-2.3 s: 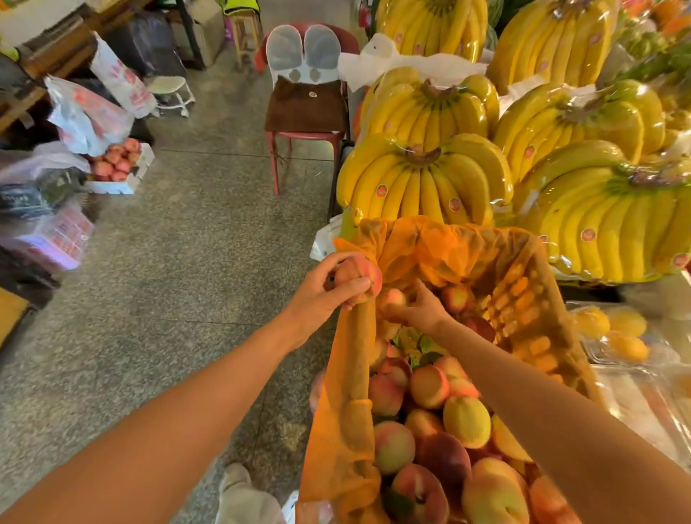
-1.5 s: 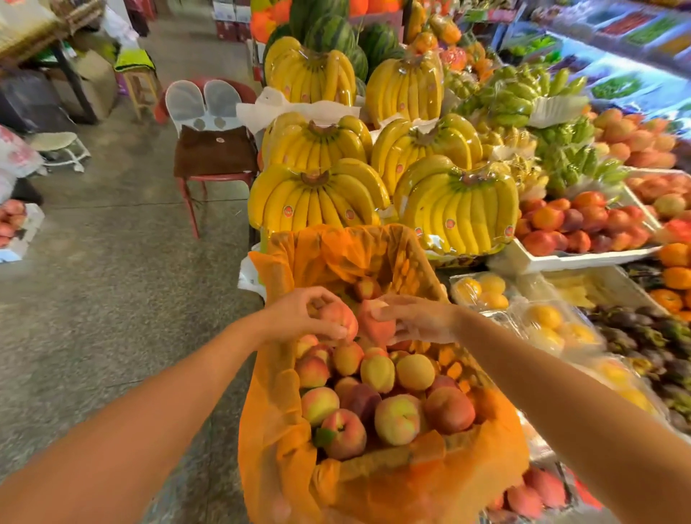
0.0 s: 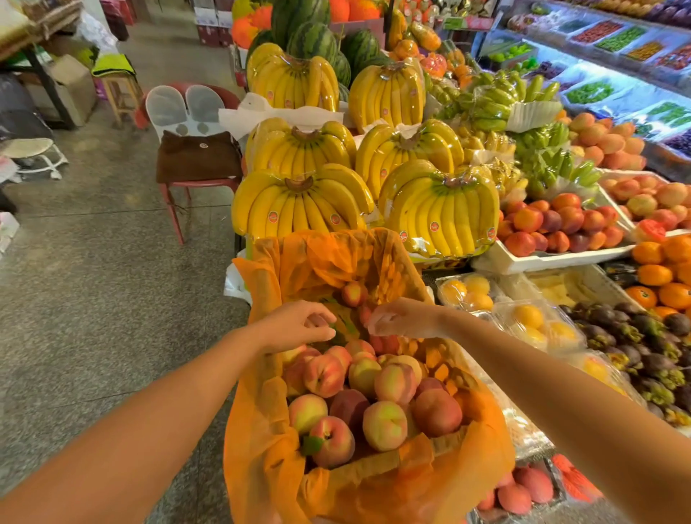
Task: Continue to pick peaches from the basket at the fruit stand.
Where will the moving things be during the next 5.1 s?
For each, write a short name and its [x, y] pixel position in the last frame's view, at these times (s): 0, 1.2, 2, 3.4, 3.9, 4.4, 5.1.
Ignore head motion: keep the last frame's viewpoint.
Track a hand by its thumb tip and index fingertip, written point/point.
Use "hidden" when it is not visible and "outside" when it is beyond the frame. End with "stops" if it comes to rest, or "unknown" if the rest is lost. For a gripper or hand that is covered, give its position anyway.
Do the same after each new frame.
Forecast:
rosy peach with yellow side: hidden [355, 312] [389, 272] [452, 308] [437, 308] [411, 317] [390, 322]
yellow peach with red blush: [352, 293] [352, 293] [352, 293] [362, 314] [376, 303] [345, 310] [326, 311]
left hand: [336, 330]/[338, 321] [282, 288]/[291, 278] [340, 286]/[347, 276] [360, 329]/[362, 304] [384, 291]/[384, 299] [351, 285]/[374, 300] [346, 329]/[342, 288]
right hand: [369, 328]/[365, 326] [349, 329]/[355, 309] [384, 271]/[383, 260] [447, 309]/[440, 292] [434, 304]/[426, 290] [412, 287]/[386, 314] [380, 333]/[381, 295]

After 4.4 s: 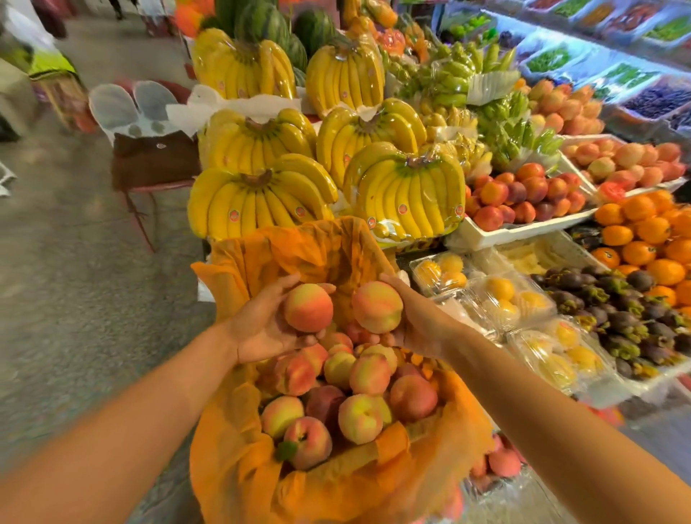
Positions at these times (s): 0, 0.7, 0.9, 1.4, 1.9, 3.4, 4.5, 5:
rosy peach with yellow side: [377, 307] [354, 314] [341, 295] [302, 289] [288, 307] [261, 303] stops
yellow peach with red blush: [308, 308] [289, 309] [273, 292] [224, 268] [226, 270] [270, 265] [290, 301] [289, 298]
left hand: [310, 281]/[339, 293] [309, 328]/[304, 285] [277, 294]/[282, 286] [203, 248]/[229, 256] [205, 250]/[231, 259] [229, 245]/[244, 263] [240, 277]/[244, 265] [253, 297]/[261, 290]
right hand: [377, 275]/[353, 306] [345, 328]/[345, 288] [334, 293]/[338, 277] [290, 277]/[297, 282] [273, 301]/[290, 304] [265, 268]/[266, 260] [286, 311]/[290, 298] [298, 392]/[275, 359]

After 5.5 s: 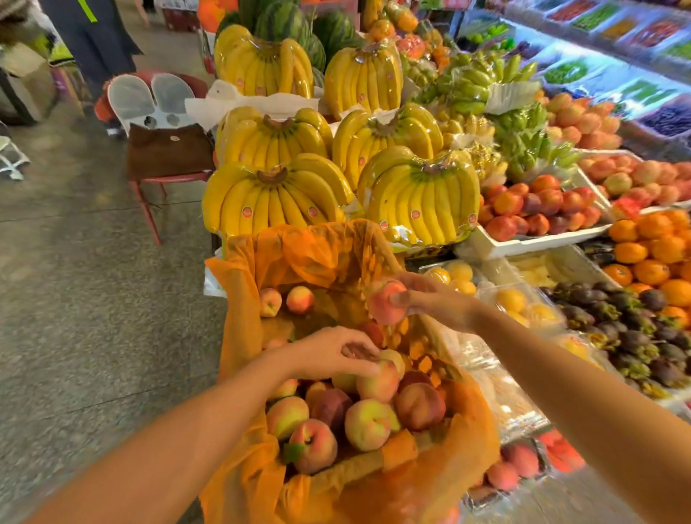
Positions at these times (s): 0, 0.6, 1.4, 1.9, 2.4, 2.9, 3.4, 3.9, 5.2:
red-orange peach: [388, 301] [386, 287] [342, 298] [329, 290] stops
pink and yellow peach: [378, 380] [348, 321] [289, 257] [286, 259] [293, 266] [321, 281] [282, 319] [275, 322] [270, 325]
orange-yellow peach: [318, 359] [318, 359] [318, 359] [318, 359] [318, 359] [318, 359] [318, 359] [318, 359] [351, 317]
left hand: [378, 372]/[380, 358] [356, 315]/[356, 305] [279, 246]/[288, 242] [275, 249]/[285, 246] [287, 257]/[293, 256] [285, 251]/[293, 248] [253, 258]/[262, 247] [252, 259]/[263, 252] [328, 372]/[328, 364]
right hand: [388, 298]/[376, 288] [389, 282]/[378, 277] [337, 295]/[347, 287] [323, 291]/[343, 283] [323, 259]/[325, 265] [315, 279]/[323, 270] [278, 320]/[293, 307] [269, 328]/[287, 313] [350, 330]/[342, 311]

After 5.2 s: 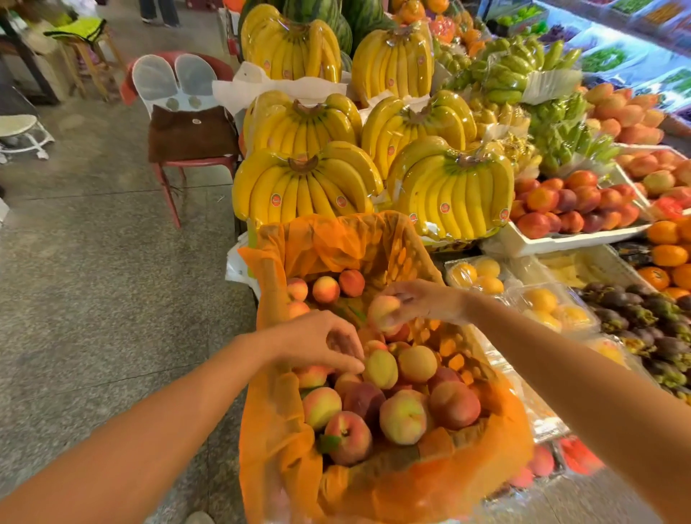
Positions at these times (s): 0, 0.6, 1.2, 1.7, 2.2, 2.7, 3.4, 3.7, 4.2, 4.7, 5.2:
orange-yellow peach: [385, 312] [400, 358] [418, 323] [390, 302] [370, 292] [367, 284] [366, 285] [365, 288] [364, 288] [380, 279] [383, 279]
red peach with leaf: [347, 436] [347, 429] [356, 326] [326, 279] [323, 267] [313, 254] [313, 250] [309, 251] [309, 252] [328, 223] [330, 220]
left hand: [364, 367]/[363, 359] [350, 471]/[365, 422] [374, 360]/[365, 308] [345, 289]/[335, 263] [321, 276]/[322, 249] [309, 257]/[313, 237] [307, 254]/[315, 235] [307, 256]/[311, 235] [307, 258]/[313, 236] [324, 219]/[337, 215] [327, 218]/[340, 217]
right hand: [384, 325]/[375, 305] [405, 377]/[389, 340] [417, 344]/[414, 303] [384, 303]/[393, 292] [361, 291]/[378, 291] [359, 283]/[379, 285] [359, 284]/[379, 283] [357, 286]/[381, 287] [360, 283]/[377, 288] [373, 276]/[386, 293] [378, 282]/[392, 296]

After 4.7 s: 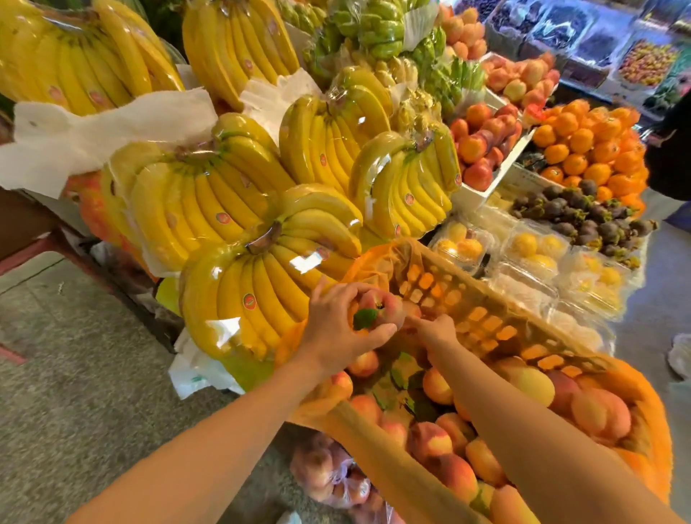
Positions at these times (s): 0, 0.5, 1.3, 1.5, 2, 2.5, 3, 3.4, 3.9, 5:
orange-yellow peach: [409, 313] [402, 307] hidden hidden hidden hidden [399, 300] [393, 299] stops
red peach with leaf: [379, 312] [375, 309] [396, 319] [407, 319] [413, 362] [400, 340] [408, 328] [414, 319] [407, 321] [407, 321]
left hand: [394, 321]/[376, 294] [392, 315]/[377, 293] [420, 336]/[398, 298] [428, 340]/[410, 300] [391, 326]/[393, 294] [385, 314]/[389, 299] [384, 310]/[390, 299] [384, 308]/[391, 300] [429, 413]/[430, 407] outside/[482, 488]
right hand: [402, 315]/[418, 321] [401, 314]/[415, 316] [431, 299]/[416, 307] [421, 317]/[409, 314] [401, 366]/[422, 353] [386, 335]/[422, 338] [393, 298]/[406, 316] [396, 310]/[408, 310] [466, 383]/[464, 376] [602, 501]/[557, 432]

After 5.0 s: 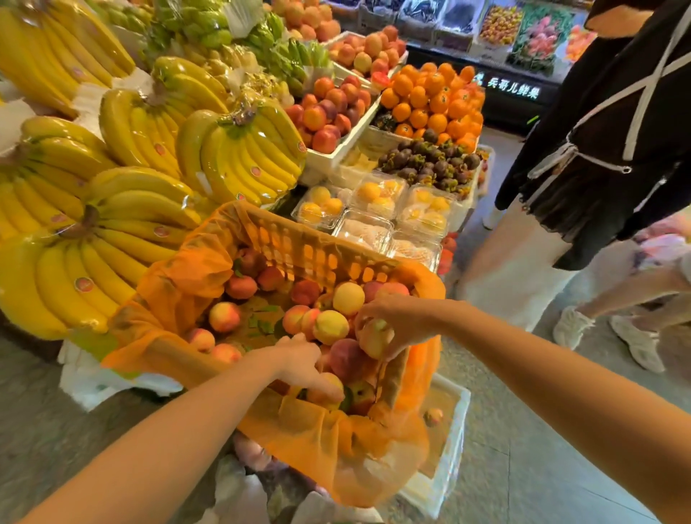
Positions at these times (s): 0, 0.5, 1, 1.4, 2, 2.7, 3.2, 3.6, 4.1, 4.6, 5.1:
green-pink peach with leaf: [325, 389] [292, 338] [216, 256] [204, 245] [165, 237] [144, 257] [170, 265] [210, 276] [252, 300] [245, 301] [244, 290]
yellow-green peach: [375, 337] [338, 315] [276, 260] [270, 248] [262, 282] [238, 331] [237, 331] [237, 331] [237, 331] [237, 331] hidden
left hand: [343, 395]/[303, 380] [305, 340]/[306, 326] [228, 264]/[242, 257] [204, 248]/[235, 245] [170, 233]/[185, 242] [147, 257]/[162, 257] [178, 267]/[181, 257] [215, 279]/[210, 266] [196, 278]/[199, 264] [195, 278]/[198, 265] [285, 352]/[290, 342]
right hand: [381, 358]/[356, 321] [340, 323]/[332, 296] [267, 265]/[285, 249] [266, 265]/[279, 232] [257, 284]/[268, 271] [240, 341]/[250, 318] [231, 289]/[240, 292] [221, 273]/[224, 272] [250, 302]/[268, 292] [250, 303]/[266, 293] [315, 319]/[312, 312]

